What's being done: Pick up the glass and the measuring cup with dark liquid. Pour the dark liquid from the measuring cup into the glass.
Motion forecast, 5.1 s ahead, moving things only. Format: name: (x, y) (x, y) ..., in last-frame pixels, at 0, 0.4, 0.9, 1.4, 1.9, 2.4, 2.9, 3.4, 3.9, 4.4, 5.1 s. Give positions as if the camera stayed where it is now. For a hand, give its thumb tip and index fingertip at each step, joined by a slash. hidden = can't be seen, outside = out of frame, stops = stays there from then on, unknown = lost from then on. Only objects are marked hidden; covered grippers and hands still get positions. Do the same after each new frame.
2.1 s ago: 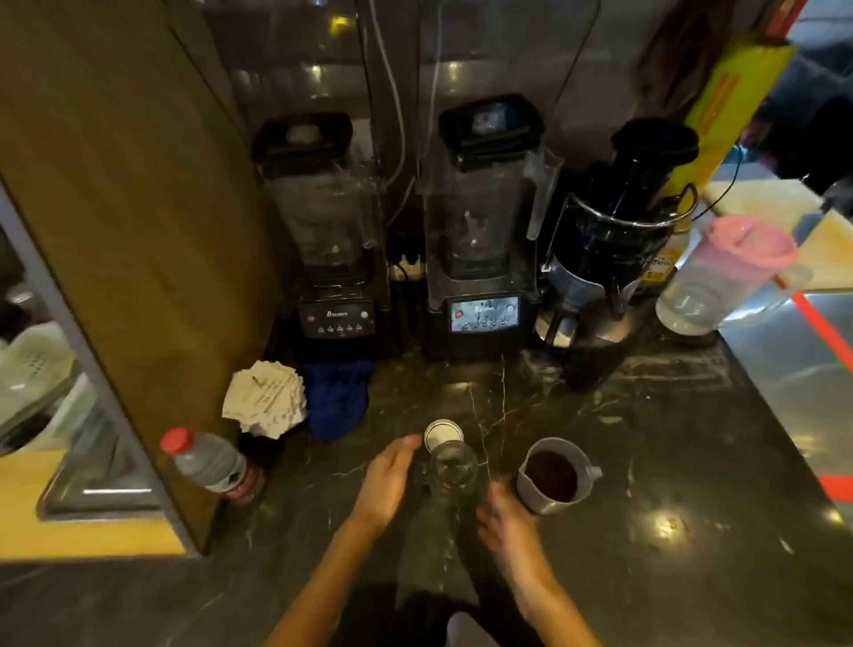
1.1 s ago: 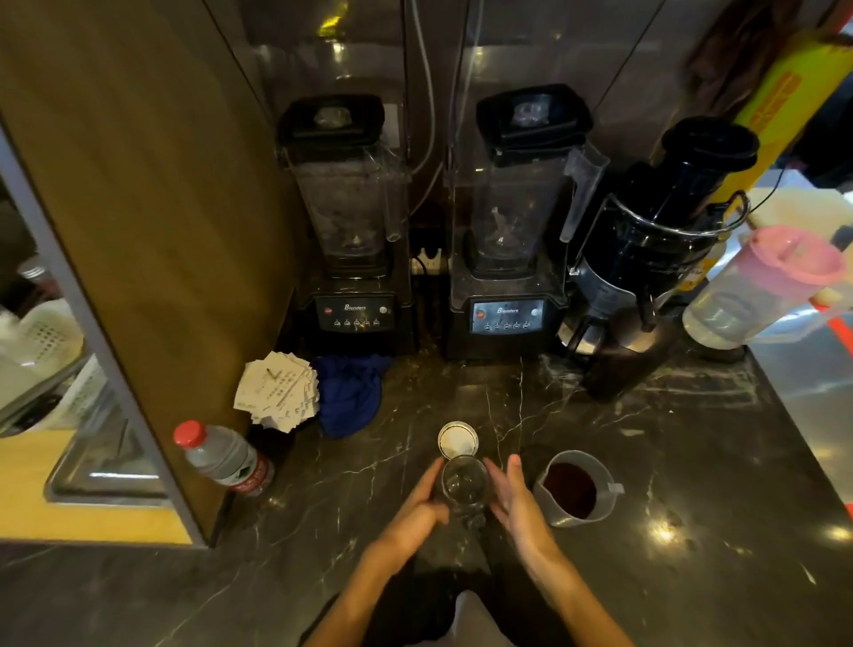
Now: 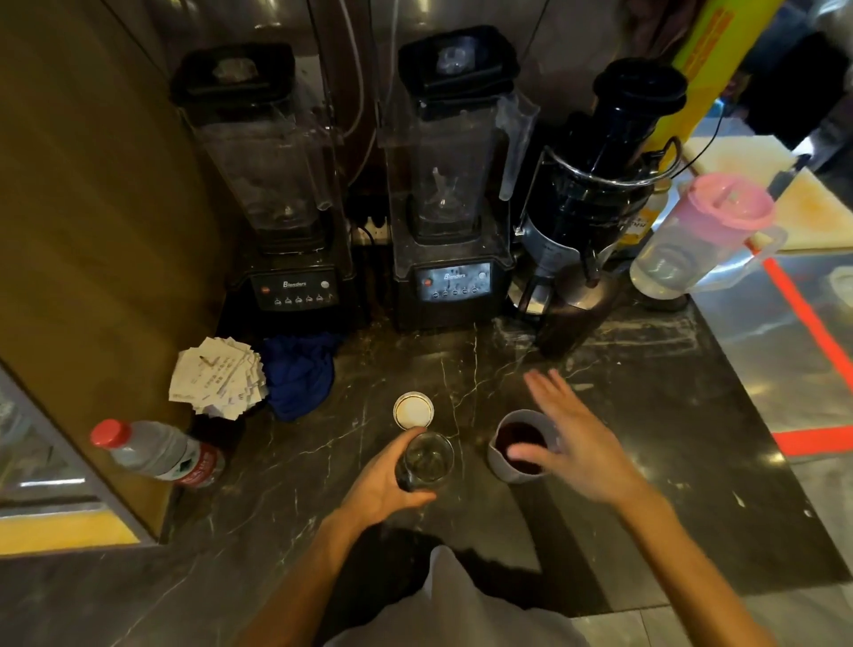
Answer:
glass jar mug: (426, 462) (428, 459) (429, 460) (442, 429) (485, 356) (500, 341) (522, 323) (527, 301) (522, 289) (524, 280) (533, 281)
clear plastic measuring cup: (521, 447) (514, 448) (515, 446) (535, 432) (587, 315) (582, 286) (559, 264) (559, 243) (548, 229) (557, 206) (567, 210)
left hand: (434, 500)/(421, 430) (445, 504)/(427, 424) (446, 509)/(417, 428) (461, 470)/(436, 408) (494, 402)/(471, 310) (519, 388)/(493, 302) (546, 368)/(517, 287) (547, 347)/(511, 270) (548, 323)/(504, 252) (552, 318)/(505, 241) (559, 318)/(514, 242)
right hand: (507, 448)/(525, 369) (506, 491)/(510, 404) (509, 490)/(512, 396) (530, 461)/(534, 401) (584, 345)/(557, 249) (592, 329)/(536, 245) (576, 296)/(527, 246) (582, 265)/(537, 227) (572, 231)/(529, 203) (579, 234)/(527, 200) (592, 230)/(536, 195)

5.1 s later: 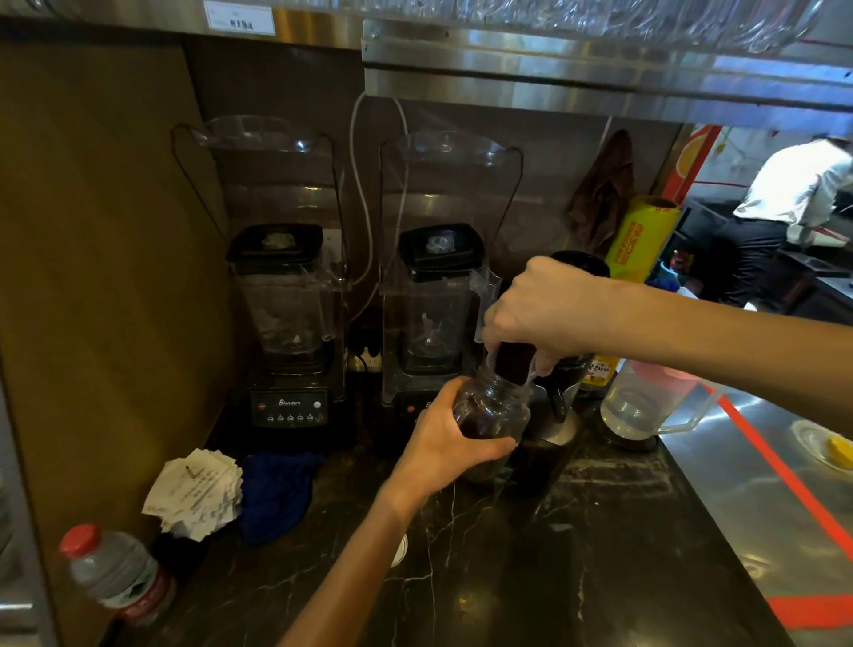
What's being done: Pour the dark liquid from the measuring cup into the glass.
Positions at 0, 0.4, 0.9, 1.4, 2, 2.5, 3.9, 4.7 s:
glass jar mug: (492, 411) (492, 409) (492, 403) (496, 403) (496, 394) (500, 395) (496, 392) (482, 378)
clear plastic measuring cup: (513, 356) (514, 357) (515, 350) (518, 349) (518, 340) (525, 345) (523, 337) (503, 328)
left hand: (514, 445)/(478, 377) (513, 444)/(479, 377) (513, 440)/(480, 374) (521, 440)/(483, 373) (517, 433)/(479, 366) (522, 433)/(484, 365) (521, 425)/(480, 365) (507, 409)/(462, 351)
right hand: (533, 373)/(490, 344) (531, 375)/(489, 347) (538, 370)/(492, 342) (538, 370)/(495, 344) (540, 356)/(495, 330) (541, 357)/(496, 328) (530, 356)/(509, 335) (523, 339)/(486, 321)

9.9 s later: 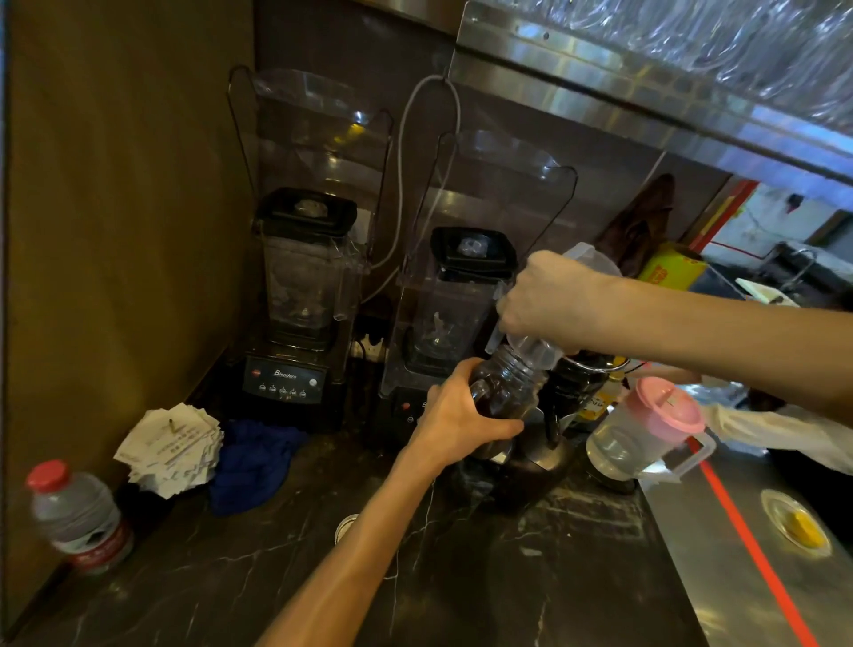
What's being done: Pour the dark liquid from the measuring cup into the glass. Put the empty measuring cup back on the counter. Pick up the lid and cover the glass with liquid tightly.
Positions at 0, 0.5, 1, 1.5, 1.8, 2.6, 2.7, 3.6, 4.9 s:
glass jar mug: (507, 387) (480, 403) (459, 442) (411, 509) (383, 577) (366, 588) stops
clear plastic measuring cup: (542, 339) (552, 348) (558, 433) (538, 517) (472, 601) (458, 590) (458, 591) (466, 588) (466, 588)
gold metal jar lid: (345, 528) (345, 528) (345, 528) (345, 528) (345, 528) (345, 528) (345, 528) (345, 528) (420, 520)
left hand: (526, 426)/(489, 360) (494, 443)/(475, 365) (461, 493)/(448, 402) (420, 563)/(407, 469) (385, 632)/(379, 532) (357, 637)/(373, 552) (356, 637)/(374, 553) (311, 536)/(315, 518) (405, 513)/(389, 567)
right hand: (548, 351)/(523, 333) (552, 380)/(496, 318) (571, 426)/(545, 356) (536, 544)/(529, 452) (458, 639)/(471, 546) (447, 641)/(457, 546) (450, 643)/(457, 547) (410, 514)/(403, 500) (396, 541)/(418, 490)

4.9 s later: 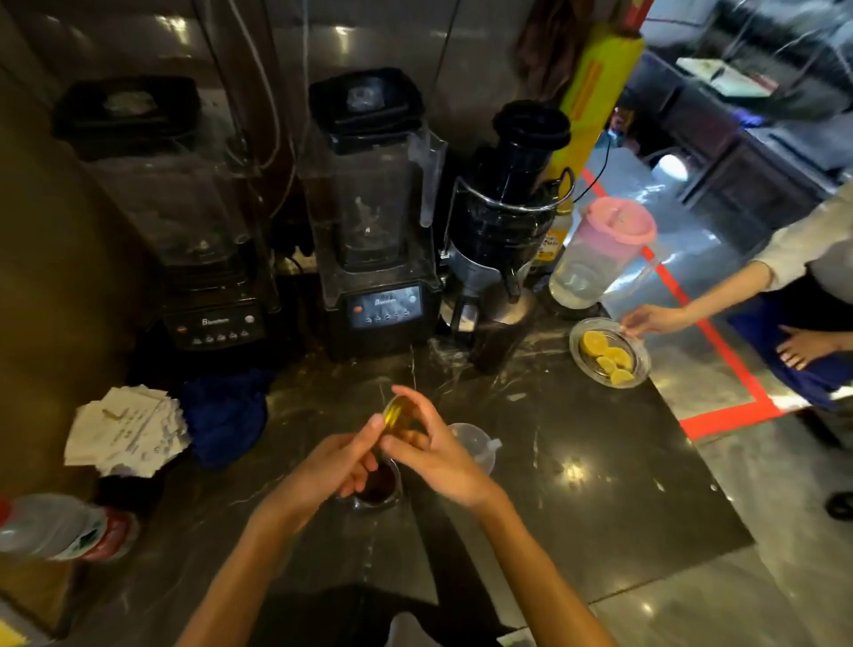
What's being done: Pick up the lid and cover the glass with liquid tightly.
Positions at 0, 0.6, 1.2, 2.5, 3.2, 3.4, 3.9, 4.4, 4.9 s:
glass jar mug: (376, 483) (361, 501) (365, 495) (360, 487) (364, 485) (365, 487) (353, 497) stops
gold metal jar lid: (397, 416) (363, 492) (371, 493) (368, 472) (365, 479) (369, 480) (359, 489) stops
left hand: (379, 417)/(382, 464) (384, 530)/(370, 461) (376, 525)/(365, 461) (375, 522)/(365, 457) (379, 519)/(362, 451) (380, 519)/(364, 451) (379, 518)/(367, 464) (361, 509)/(367, 471) (355, 497)/(350, 461)
right hand: (379, 443)/(389, 390) (373, 516)/(343, 459) (395, 497)/(344, 483) (340, 490)/(387, 453) (357, 458)/(374, 414) (366, 460)/(383, 422) (342, 487)/(347, 473) (342, 488)/(343, 473) (334, 493)/(338, 473)

